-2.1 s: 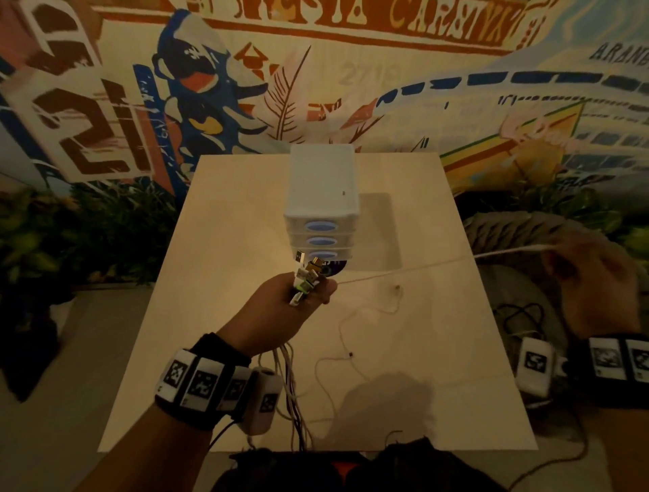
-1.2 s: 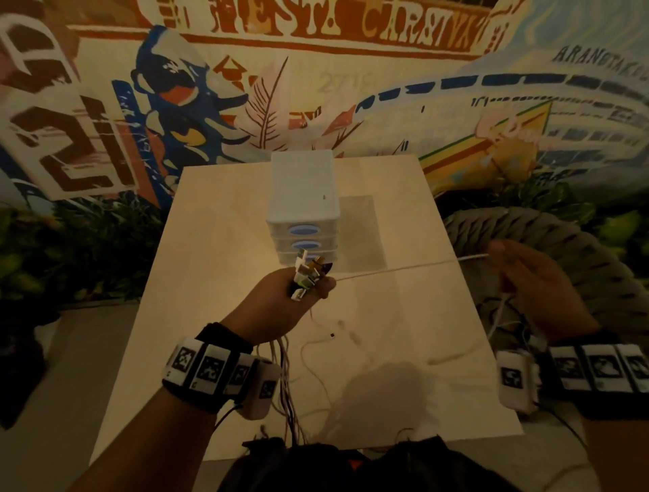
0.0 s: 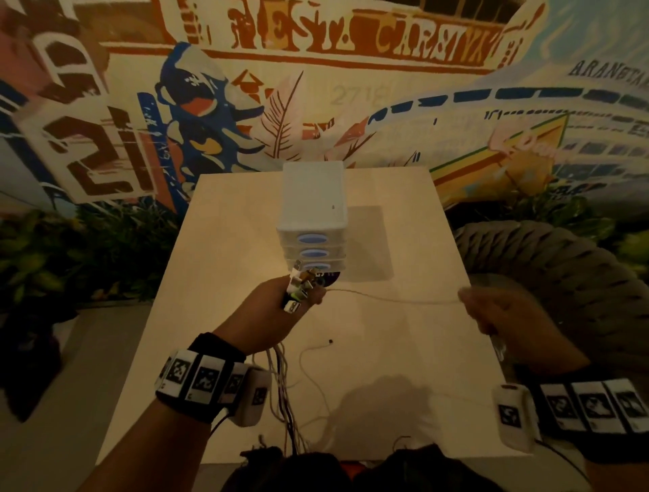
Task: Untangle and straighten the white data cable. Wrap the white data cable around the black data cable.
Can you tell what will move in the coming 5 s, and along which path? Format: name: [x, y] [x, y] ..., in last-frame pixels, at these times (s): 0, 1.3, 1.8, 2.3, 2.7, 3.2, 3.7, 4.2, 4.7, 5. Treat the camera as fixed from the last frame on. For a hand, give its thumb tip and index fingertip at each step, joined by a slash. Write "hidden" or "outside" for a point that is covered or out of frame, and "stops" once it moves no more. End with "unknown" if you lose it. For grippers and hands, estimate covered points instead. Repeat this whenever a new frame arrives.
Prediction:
bundle of white and black data cables: [300, 292] [310, 294] [323, 290] [295, 286] [290, 278] [304, 280] [301, 335] [278, 309] [276, 309] [288, 313]
left hand: [314, 294]/[323, 302] [318, 230]/[326, 263] [335, 212]/[341, 238] [277, 161]/[289, 194] [221, 117]/[230, 155] [220, 100]/[232, 137] [313, 241]/[299, 270] [298, 226]/[292, 254] [264, 212]/[245, 257] [308, 264]/[310, 279]
right hand: [473, 294]/[471, 319] [335, 295]/[337, 326] [377, 342]/[375, 307] [288, 317]/[307, 347] [366, 400]/[396, 430] [463, 450]/[472, 489] outside/[379, 459] [269, 324]/[290, 347] [303, 323]/[316, 354] [315, 328]/[324, 357]

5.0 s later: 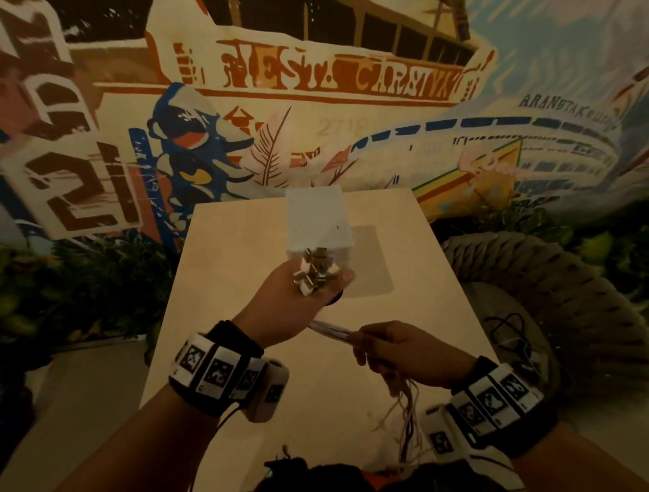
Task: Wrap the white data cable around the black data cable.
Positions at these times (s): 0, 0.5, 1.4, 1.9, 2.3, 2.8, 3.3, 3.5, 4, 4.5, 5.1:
bundle of white and black data cables: [327, 323] [352, 311] [361, 293] [347, 300] [347, 308] [332, 294] [333, 288] [333, 290] [341, 306] [339, 310] [321, 259]
left hand: [347, 275]/[345, 290] [346, 314]/[357, 312] [367, 298]/[359, 298] [355, 301]/[345, 291] unknown
right hand: [350, 335]/[360, 361] [367, 302]/[365, 326] [344, 326]/[347, 321] [346, 317]/[358, 321] [340, 333]/[350, 329] [342, 317]/[354, 321] [340, 309]/[349, 314] [342, 311]/[352, 315] [343, 330]/[350, 336] [335, 323]/[338, 319] [323, 291]/[317, 286]

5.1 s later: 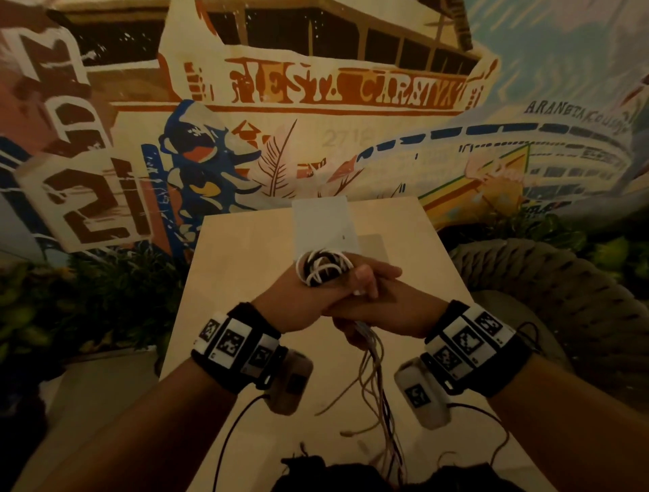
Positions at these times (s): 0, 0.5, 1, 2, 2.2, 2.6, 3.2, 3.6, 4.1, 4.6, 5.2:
bundle of white and black data cables: [326, 270] [302, 261] [342, 320] [345, 325] [344, 303] [340, 284] [303, 257] [339, 295] [349, 329] [347, 327] [340, 288]
left hand: [371, 267]/[380, 282] [342, 258]/[336, 274] [351, 317]/[348, 315] [340, 323]/[349, 305] [352, 334]/[359, 259] [383, 302]/[403, 294] [338, 252]/[328, 276] [348, 302]/[360, 280] [350, 324]/[344, 317] [346, 330]/[333, 325] [379, 304]/[394, 273]
right hand: [328, 302]/[322, 297] [349, 318]/[365, 340] [349, 303]/[356, 332] [342, 330]/[361, 342] [351, 321]/[365, 333] [334, 315]/[354, 336] [360, 315]/[366, 340] [353, 292]/[358, 323] [333, 308]/[354, 337] [345, 343]/[354, 339] [329, 312]/[339, 330]

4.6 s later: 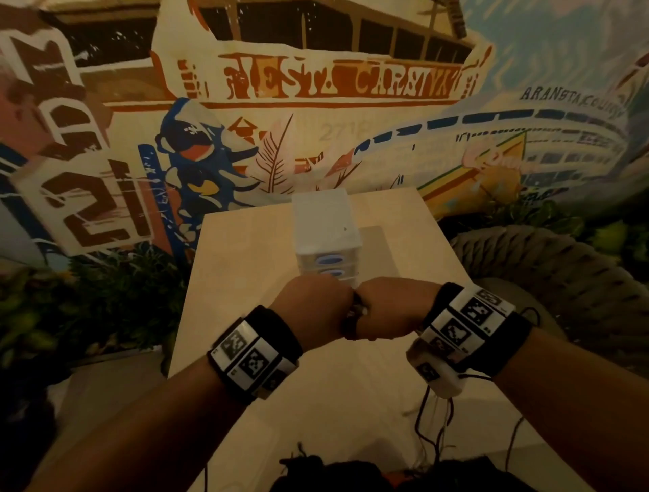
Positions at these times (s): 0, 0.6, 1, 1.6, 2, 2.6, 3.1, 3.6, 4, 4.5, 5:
bundle of white and black data cables: [353, 314] [347, 274] [323, 251] [346, 285] [361, 308] [372, 317] [365, 319] [363, 312] [356, 266] [319, 246] [346, 282]
left hand: [352, 318]/[339, 313] [386, 287]/[399, 258] [360, 239]/[365, 257] [372, 291]/[380, 272] [368, 305]/[370, 286] [364, 321]/[358, 324] [363, 323]/[362, 303] [359, 317]/[371, 281] [383, 290]/[391, 271] [353, 246]/[358, 242] [360, 294]/[356, 282]
right hand: [352, 330]/[361, 326] [337, 299]/[347, 315] [351, 313]/[352, 320] [363, 292]/[360, 318] [374, 292]/[365, 315] [359, 349]/[361, 343] [357, 331]/[368, 339] [354, 328]/[364, 332] [353, 287]/[353, 300] [346, 313]/[351, 330] [365, 285]/[362, 316]

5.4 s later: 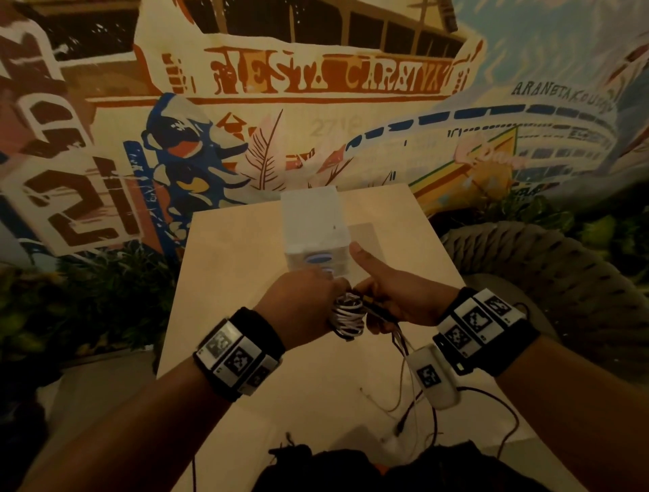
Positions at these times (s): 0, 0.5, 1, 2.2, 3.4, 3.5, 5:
bundle of white and black data cables: [348, 314] [347, 317] [351, 266] [314, 271] [343, 314] [344, 313] [341, 272]
left hand: [351, 307]/[348, 296] [345, 318]/[335, 321] [356, 296]/[355, 272] [342, 286]/[334, 275] [349, 320]/[333, 318] [347, 317]/[336, 313] [350, 313]/[366, 260]
right hand: [349, 248]/[346, 313] [337, 348]/[348, 344] [352, 292]/[352, 297] [343, 294]/[348, 325] [346, 336]/[355, 338] [345, 333]/[356, 334] [334, 302]/[330, 304]

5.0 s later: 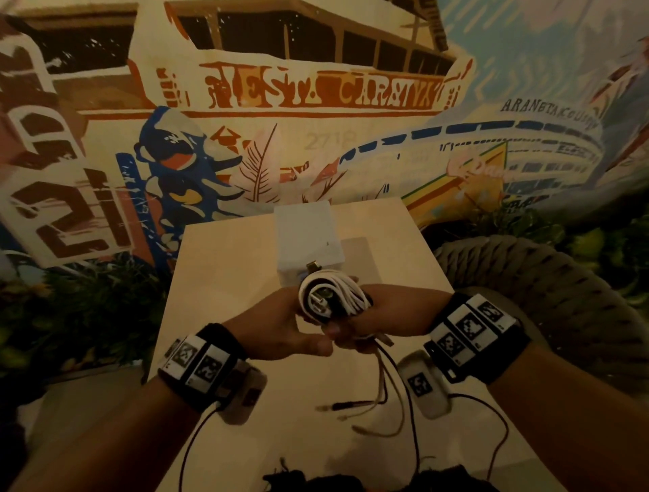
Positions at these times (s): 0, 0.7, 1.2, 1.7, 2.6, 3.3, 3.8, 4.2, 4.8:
bundle of white and black data cables: [333, 297] [288, 266] [337, 313] [346, 340] [343, 318] [332, 297] [328, 292] [324, 300] [358, 336]
left hand: [342, 343]/[358, 285] [325, 267]/[324, 272] [344, 313]/[345, 298] [328, 318]/[334, 315] [349, 346]/[350, 266] [352, 307]/[346, 272] [359, 291]/[348, 275] [347, 287]/[330, 287] [361, 351]/[363, 321]
right hand: [326, 328]/[322, 329] [329, 316]/[338, 341] [344, 299]/[342, 344] [320, 313]/[337, 345] [347, 349]/[351, 345] [331, 334]/[322, 321] [327, 336]/[310, 314] [338, 362]/[320, 346] [363, 333]/[356, 342]

